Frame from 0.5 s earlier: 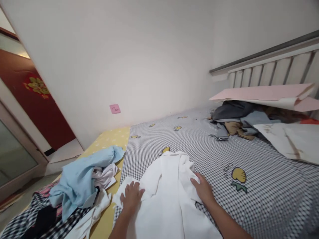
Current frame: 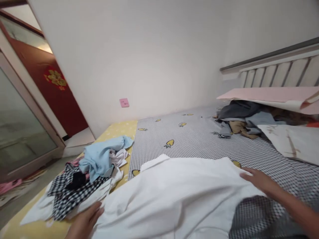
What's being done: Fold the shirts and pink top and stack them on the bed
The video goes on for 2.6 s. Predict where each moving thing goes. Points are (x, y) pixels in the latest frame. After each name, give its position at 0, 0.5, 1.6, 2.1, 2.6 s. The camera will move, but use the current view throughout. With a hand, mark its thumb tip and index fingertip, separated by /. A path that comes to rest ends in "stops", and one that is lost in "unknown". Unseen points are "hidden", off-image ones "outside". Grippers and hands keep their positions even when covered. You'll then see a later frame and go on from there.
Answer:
white short-sleeved shirt: (172, 199) (177, 220) (175, 214) (199, 207) (184, 171)
left hand: (105, 210)/(101, 204) (105, 211)/(111, 195) (114, 201)/(114, 206) unknown
right hand: (238, 169)/(241, 169) (212, 164)/(209, 154) (206, 163)/(209, 162) unknown

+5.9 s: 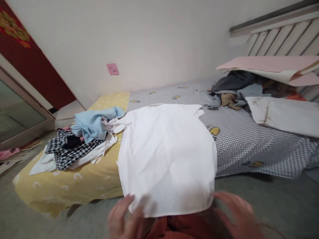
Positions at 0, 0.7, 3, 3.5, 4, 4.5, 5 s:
white short-sleeved shirt: (168, 156) (166, 146) (164, 153) (165, 147) (165, 142) stops
left hand: (139, 214)/(136, 208) (145, 152)/(148, 153) (128, 179)/(133, 174) unknown
right hand: (216, 211)/(215, 197) (184, 138)/(182, 140) (223, 166)/(219, 162) unknown

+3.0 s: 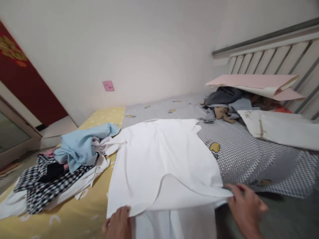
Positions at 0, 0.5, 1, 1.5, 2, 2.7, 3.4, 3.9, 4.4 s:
white short-sleeved shirt: (164, 173) (165, 166) (165, 160) (165, 160) (165, 160) (165, 160) (165, 160) (165, 160) (173, 171)

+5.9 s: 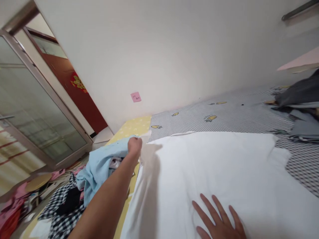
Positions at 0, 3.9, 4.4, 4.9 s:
white short-sleeved shirt: (209, 193) (224, 193) stops
left hand: (144, 139)/(143, 142) (166, 169)/(168, 157) (167, 165)/(166, 155) (170, 166)/(172, 157)
right hand: (202, 224)/(193, 205) (191, 152)/(189, 150) (185, 139)/(189, 140) (201, 141)/(201, 144)

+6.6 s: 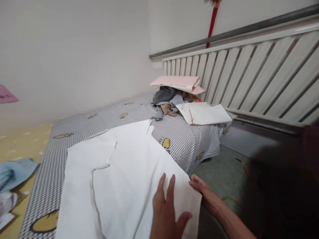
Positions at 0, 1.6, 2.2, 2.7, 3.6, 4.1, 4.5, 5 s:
white short-sleeved shirt: (125, 189) (106, 189) (116, 227) (118, 225) (125, 218) (116, 205) (116, 205) (111, 173)
right hand: (190, 183)/(193, 185) (102, 157)/(104, 150) (179, 234)/(166, 203) outside outside (141, 169)/(138, 162) (128, 168)/(128, 159) (129, 169)/(127, 160)

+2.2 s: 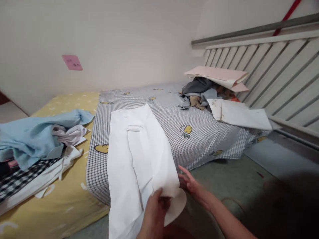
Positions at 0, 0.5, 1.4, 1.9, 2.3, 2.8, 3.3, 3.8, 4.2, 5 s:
white short-sleeved shirt: (140, 166) (140, 166) (144, 166) (142, 154) (142, 154) (138, 135) (138, 136) (140, 135) (138, 138) (141, 159)
left hand: (161, 188)/(162, 188) (165, 189)/(164, 190) (167, 191)/(158, 201) unknown
right hand: (187, 181)/(178, 166) (181, 195)/(184, 194) (193, 204)/(189, 201) (164, 137)/(161, 133) (150, 136)/(150, 131) (150, 138)/(149, 131) (150, 137)/(150, 131) (148, 122)/(147, 122) (141, 115)/(143, 112) (149, 144)/(143, 138)

